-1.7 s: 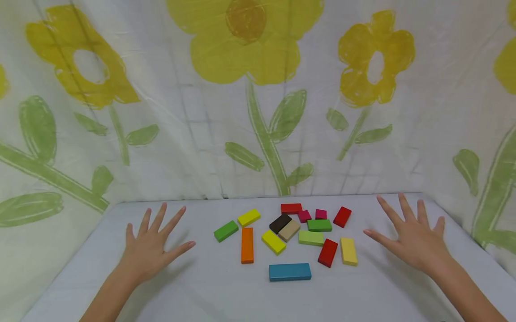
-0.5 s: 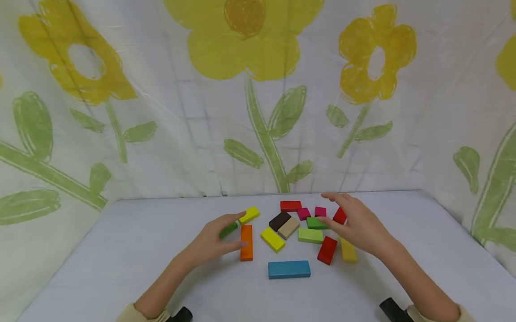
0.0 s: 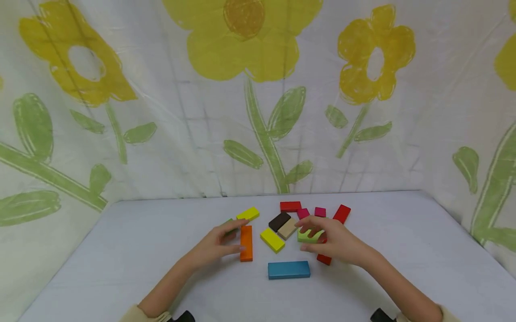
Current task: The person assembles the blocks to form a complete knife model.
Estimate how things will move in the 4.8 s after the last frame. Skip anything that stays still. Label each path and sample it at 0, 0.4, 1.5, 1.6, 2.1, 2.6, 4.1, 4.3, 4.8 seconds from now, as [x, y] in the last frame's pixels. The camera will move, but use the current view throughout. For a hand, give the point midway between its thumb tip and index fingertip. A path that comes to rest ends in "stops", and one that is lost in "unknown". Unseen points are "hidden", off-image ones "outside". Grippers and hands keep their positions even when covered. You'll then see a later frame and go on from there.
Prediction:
long orange block: [247, 242] [247, 242] [243, 259] [243, 258] [239, 249] [238, 244] stops
long blue block: [289, 270] [289, 270] [285, 259] [285, 259] [276, 246] [276, 242] stops
left hand: [243, 235] [245, 240] [235, 257] [233, 256] [228, 250] [226, 245] stops
right hand: [295, 237] [288, 258] [288, 262] [287, 260] [281, 245] [280, 241] [279, 241] [279, 241] [293, 240]

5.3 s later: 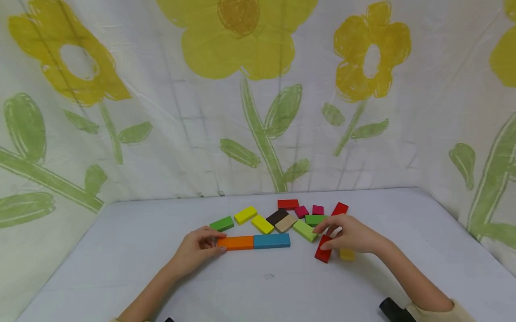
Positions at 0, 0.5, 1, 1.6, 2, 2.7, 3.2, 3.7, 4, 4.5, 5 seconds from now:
red block: [324, 250] [323, 251] [315, 250] [309, 243] [311, 234] [303, 238] stops
light green block: [305, 231] [305, 231] [305, 231] [303, 226] [304, 221] [299, 221] stops
right hand: [314, 242] [320, 249] [316, 248] [310, 243] [313, 236] [305, 238] stops

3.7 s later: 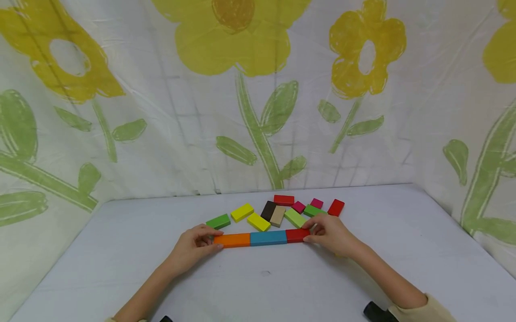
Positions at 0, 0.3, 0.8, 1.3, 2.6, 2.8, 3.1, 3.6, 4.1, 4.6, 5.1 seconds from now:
pale yellow block: hidden hidden hidden hidden [341, 242] [341, 242] [337, 242] [327, 236] [323, 235] stops
right hand: [300, 236] [300, 236] [300, 237] [300, 237] [333, 239] [335, 241] [337, 241] [329, 237] [323, 236] stops

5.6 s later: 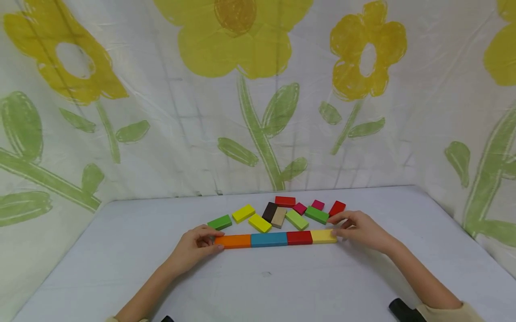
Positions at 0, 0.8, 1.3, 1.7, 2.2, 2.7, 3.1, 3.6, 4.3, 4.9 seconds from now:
green block: [317, 215] [316, 214] [317, 214] [321, 215] [336, 219] [344, 229] [347, 232] stops
right hand: [326, 230] [316, 217] [316, 217] [320, 217] [334, 221] [345, 230] [348, 232] [347, 236] stops

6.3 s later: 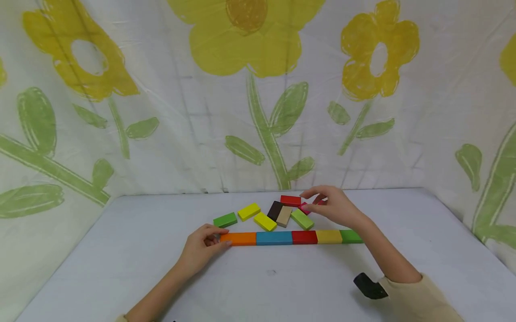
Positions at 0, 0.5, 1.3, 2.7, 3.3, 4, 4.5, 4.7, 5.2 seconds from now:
bright yellow block: [265, 222] [265, 222] [262, 222] [261, 220] [267, 220] [277, 236] [282, 246] [282, 249] [282, 253]
right hand: [300, 203] [272, 208] [259, 221] [254, 219] [261, 220] [272, 235] [274, 246] [273, 249] [273, 253]

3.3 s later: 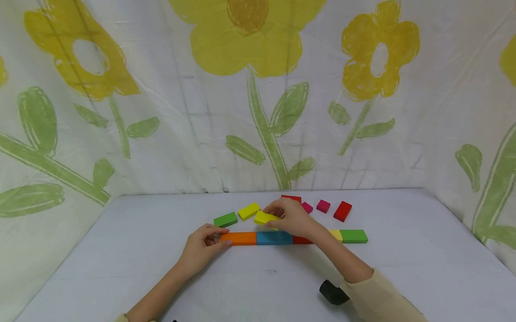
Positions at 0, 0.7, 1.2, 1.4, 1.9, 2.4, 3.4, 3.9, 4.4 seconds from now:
bright yellow block: [267, 220] [278, 235] [282, 246] stops
right hand: [261, 220] [272, 235] [274, 246] [274, 249] [274, 253] [273, 253] [274, 250] [268, 252] [267, 252]

